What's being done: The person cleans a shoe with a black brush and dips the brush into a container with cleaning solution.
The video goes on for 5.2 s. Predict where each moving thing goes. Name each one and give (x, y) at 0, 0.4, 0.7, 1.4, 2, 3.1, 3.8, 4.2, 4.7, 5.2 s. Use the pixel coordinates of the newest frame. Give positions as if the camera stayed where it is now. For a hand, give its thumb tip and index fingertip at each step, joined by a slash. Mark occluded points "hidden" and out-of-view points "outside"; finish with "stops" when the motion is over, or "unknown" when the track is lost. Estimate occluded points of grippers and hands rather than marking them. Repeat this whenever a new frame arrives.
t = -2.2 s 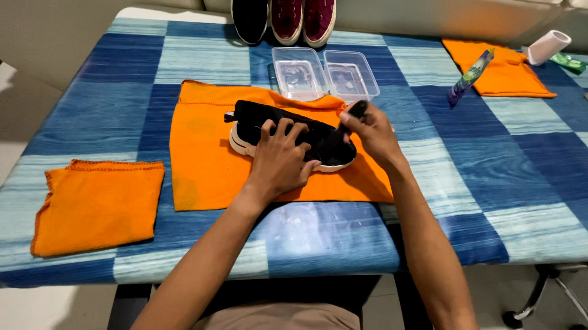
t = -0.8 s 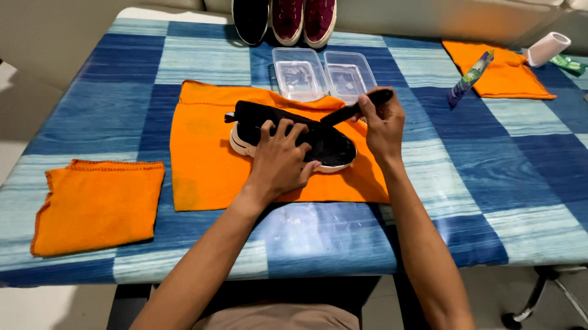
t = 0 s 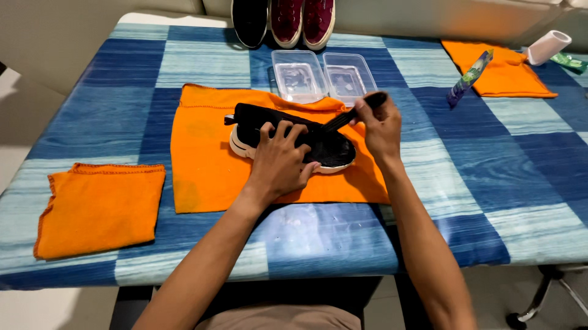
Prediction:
black cleaning brush: (354, 113) (358, 110) (354, 112) (364, 106) (371, 116) (374, 125) (373, 120) (368, 131) (372, 131) (375, 136)
right hand: (357, 100)/(358, 101) (365, 96)/(367, 96) (360, 99)/(359, 100) (374, 95)/(376, 93) (379, 106)/(385, 101) (376, 107)/(382, 107) (379, 105)/(386, 102) (364, 121)/(370, 114) (366, 117)/(371, 110) (366, 110)/(371, 109)

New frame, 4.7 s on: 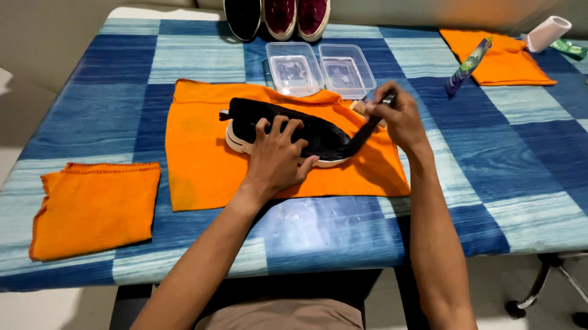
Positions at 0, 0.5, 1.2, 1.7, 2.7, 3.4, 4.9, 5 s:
black cleaning brush: (370, 124) (373, 129) (361, 120) (362, 121) (357, 120) (361, 121) (363, 120) (370, 128)
left hand: (314, 158)/(304, 146) (315, 158)/(304, 147) (315, 158)/(304, 147) (315, 159)/(304, 148) (306, 147)/(304, 147) (299, 150)/(304, 147) (304, 149)/(304, 146) (305, 150)/(305, 147)
right hand: (364, 110)/(368, 102) (363, 103)/(368, 101) (354, 103)/(354, 100) (355, 108)/(355, 111) (349, 109)/(349, 112) (352, 111)/(353, 113) (351, 115)/(352, 114) (364, 110)/(365, 110)

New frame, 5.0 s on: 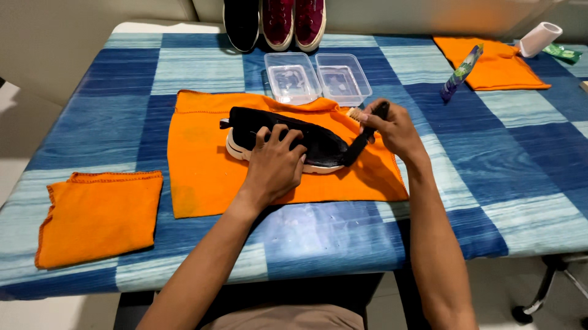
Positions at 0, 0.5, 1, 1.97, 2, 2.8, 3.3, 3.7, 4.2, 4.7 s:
black cleaning brush: (367, 134) (358, 129) (353, 127) (364, 124) (369, 122) (375, 129) (375, 124) (372, 122) (363, 123) (360, 119)
right hand: (360, 116)/(360, 116) (354, 110)/(354, 109) (350, 112)/(349, 116) (364, 106)/(365, 109) (367, 105)/(368, 108) (377, 107)/(376, 114) (377, 104)/(374, 110) (374, 104)/(373, 109) (363, 103)/(362, 109) (363, 100)/(362, 104)

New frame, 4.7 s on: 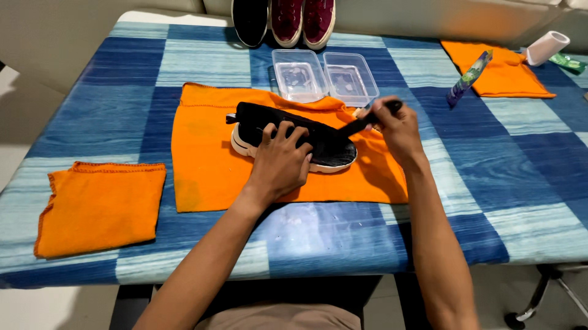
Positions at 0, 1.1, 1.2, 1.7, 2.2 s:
black cleaning brush: (367, 120) (358, 116) (358, 115) (369, 111) (345, 119)
right hand: (372, 100)/(371, 104) (363, 99)/(364, 102) (365, 100)/(366, 104) (382, 95)/(379, 100) (351, 115)/(353, 111)

